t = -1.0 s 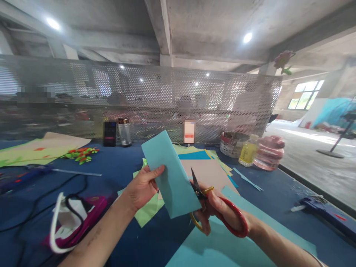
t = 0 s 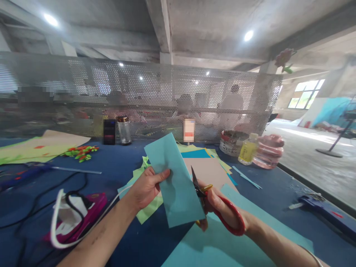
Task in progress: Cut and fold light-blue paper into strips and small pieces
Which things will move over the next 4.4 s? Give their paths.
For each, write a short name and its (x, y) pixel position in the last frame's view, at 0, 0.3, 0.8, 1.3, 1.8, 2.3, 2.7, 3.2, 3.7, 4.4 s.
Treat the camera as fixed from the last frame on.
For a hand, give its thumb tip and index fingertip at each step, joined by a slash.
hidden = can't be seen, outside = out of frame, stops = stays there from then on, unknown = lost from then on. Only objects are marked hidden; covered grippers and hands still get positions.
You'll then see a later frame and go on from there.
long folded light-blue paper strip: (175, 181) (173, 180) (176, 182) (180, 187) (183, 193) (183, 194) (182, 201) (184, 205) stops
red and yellow scissors: (205, 199) (205, 196) (205, 194) (206, 193) (208, 191) (208, 191) (207, 196) (206, 195) (206, 193) (207, 191)
left hand: (173, 170)/(177, 167) (172, 169)/(174, 166) (174, 171)/(177, 168) (178, 174)/(181, 172) (181, 178)/(187, 172) (183, 179)/(187, 174) (172, 168)/(176, 165) (178, 171)/(183, 170) (178, 171)/(181, 170) (179, 173)/(182, 173)
right hand: (209, 191)/(183, 187) (210, 188)/(184, 181) (211, 187)/(188, 173) (210, 186)/(188, 173) (212, 183)/(190, 169) (200, 194)/(193, 165) (198, 205)/(190, 171) (202, 187)/(186, 176) (205, 186)/(188, 173) (207, 182)/(192, 168)

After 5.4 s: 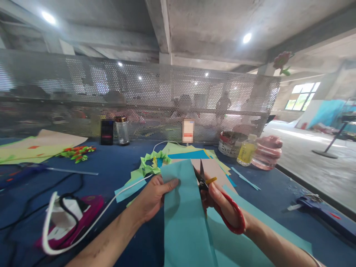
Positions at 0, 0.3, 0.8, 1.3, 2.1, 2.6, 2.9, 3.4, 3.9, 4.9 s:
long folded light-blue paper strip: (184, 213) (183, 213) (184, 213) (182, 214) (163, 205) (167, 201) (166, 198) (191, 202) (216, 163) (216, 163)
red and yellow scissors: (209, 192) (209, 192) (209, 191) (216, 180) (227, 192) stops
left hand: (182, 180)/(188, 176) (182, 179)/(187, 175) (183, 181)/(189, 177) (182, 181)/(187, 178) (167, 169)/(171, 170) (166, 168)/(169, 169) (164, 166)/(168, 169) (181, 172)/(183, 175) (194, 204)/(192, 207) unknown
right hand: (209, 184)/(193, 168) (210, 182)/(191, 170) (212, 181)/(190, 171) (212, 169)/(201, 161) (208, 180)/(206, 182) (200, 184)/(203, 189) (199, 184)/(207, 195) (196, 188)/(193, 191) (218, 163)/(216, 162) (218, 164)/(216, 165)

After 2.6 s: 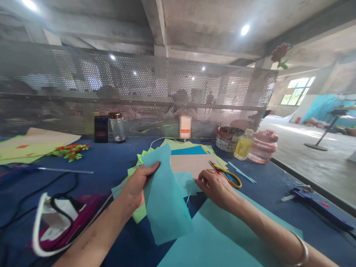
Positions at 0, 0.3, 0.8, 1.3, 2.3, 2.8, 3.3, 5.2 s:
long folded light-blue paper strip: (165, 197) (164, 194) (189, 197) (213, 158) (213, 158) (213, 158) (216, 155) (208, 161)
stack of small light-blue paper squares: (186, 184) (186, 184) (186, 184) (186, 184) (186, 184) (186, 184) (186, 171) (170, 199)
left hand: (163, 164)/(166, 165) (161, 162)/(165, 165) (178, 168)/(180, 171) (192, 199)/(190, 201) unknown
right hand: (198, 179)/(201, 183) (197, 179)/(205, 189) (193, 183)/(190, 186) (216, 158)/(214, 157) (216, 159)/(214, 160) (217, 158)/(214, 158) (219, 157)/(216, 155) (211, 161)/(209, 160)

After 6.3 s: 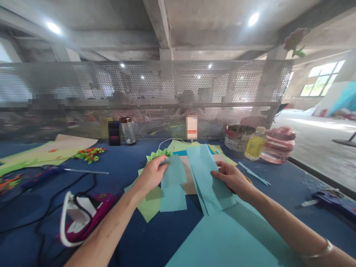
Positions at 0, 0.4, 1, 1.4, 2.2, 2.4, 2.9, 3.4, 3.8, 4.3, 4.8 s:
long folded light-blue paper strip: (209, 179) (209, 182) (205, 189) (208, 200) (198, 176) (198, 175) (197, 176) (195, 171) (198, 172) (198, 173) (196, 177)
small light-blue paper square: (174, 171) (171, 180) (163, 164) (183, 185) (180, 179) (179, 179) (179, 190) (182, 190) (185, 184) (185, 183) (183, 181)
left hand: (169, 166)/(174, 164) (172, 182)/(173, 179) (166, 153)/(166, 156) (185, 173)/(185, 174) (179, 170)/(179, 167) (180, 171)/(177, 165) (182, 171)/(180, 169) (185, 169)/(185, 169) (187, 171)/(187, 170) stops
right hand: (210, 171)/(211, 167) (208, 172)/(209, 167) (207, 179)/(209, 177) (206, 185)/(202, 179) (215, 172)/(214, 165) (215, 172)/(215, 166) (214, 170)/(215, 166) (196, 185)/(196, 185) (196, 179)/(200, 185) (194, 178)/(198, 184) (194, 174)/(196, 159)

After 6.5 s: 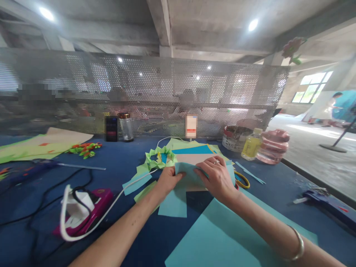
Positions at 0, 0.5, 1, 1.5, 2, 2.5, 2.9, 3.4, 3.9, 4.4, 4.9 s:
long folded light-blue paper strip: (199, 175) (202, 186) (199, 176) (195, 162) (200, 161) (205, 160) (207, 160) (205, 160) (210, 161) (198, 158) (190, 153)
red and yellow scissors: (240, 179) (240, 179) (240, 179) (240, 179) (240, 179) (240, 179) (240, 179) (240, 179) (240, 179) (240, 179) (230, 173)
small light-blue paper square: (186, 177) (185, 187) (179, 182) (176, 181) (183, 179) (184, 181) (184, 182) (183, 180) (185, 183) (182, 181) (178, 175)
left hand: (190, 175)/(190, 173) (193, 186)/(193, 185) (191, 172)/(192, 167) (184, 161)/(184, 159) (187, 162)/(190, 158) (188, 163)/(190, 156) (188, 164)/(192, 158) (189, 163)/(191, 157) (190, 166)/(192, 160) (188, 168)/(185, 169) (184, 163)/(180, 163)
right hand: (196, 168)/(196, 171) (199, 172)/(199, 173) (211, 162)/(210, 156) (195, 178)/(198, 194) (199, 171)/(199, 186) (201, 169)/(200, 188) (202, 168)/(202, 189) (199, 172)/(203, 193) (197, 175)/(201, 189) (203, 169)/(204, 180) (231, 176)/(230, 171)

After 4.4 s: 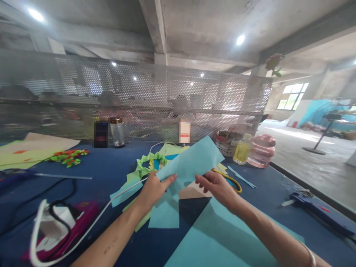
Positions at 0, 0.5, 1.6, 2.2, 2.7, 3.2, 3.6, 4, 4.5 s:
long folded light-blue paper strip: (190, 164) (182, 159) (179, 150) (185, 155) stops
red and yellow scissors: (231, 182) (222, 178) (201, 187) stops
small light-blue paper square: (174, 188) (170, 182) (166, 178) (170, 183) stops
left hand: (180, 174)/(177, 175) (176, 169)/(173, 169) (171, 162)/(169, 160) (177, 166)/(175, 165) stops
right hand: (196, 174)/(197, 186) (224, 180)/(222, 175) (197, 191)/(198, 190) (196, 188)/(198, 191) (196, 187)/(198, 190) (196, 189)/(198, 190) (195, 188)/(199, 193) stops

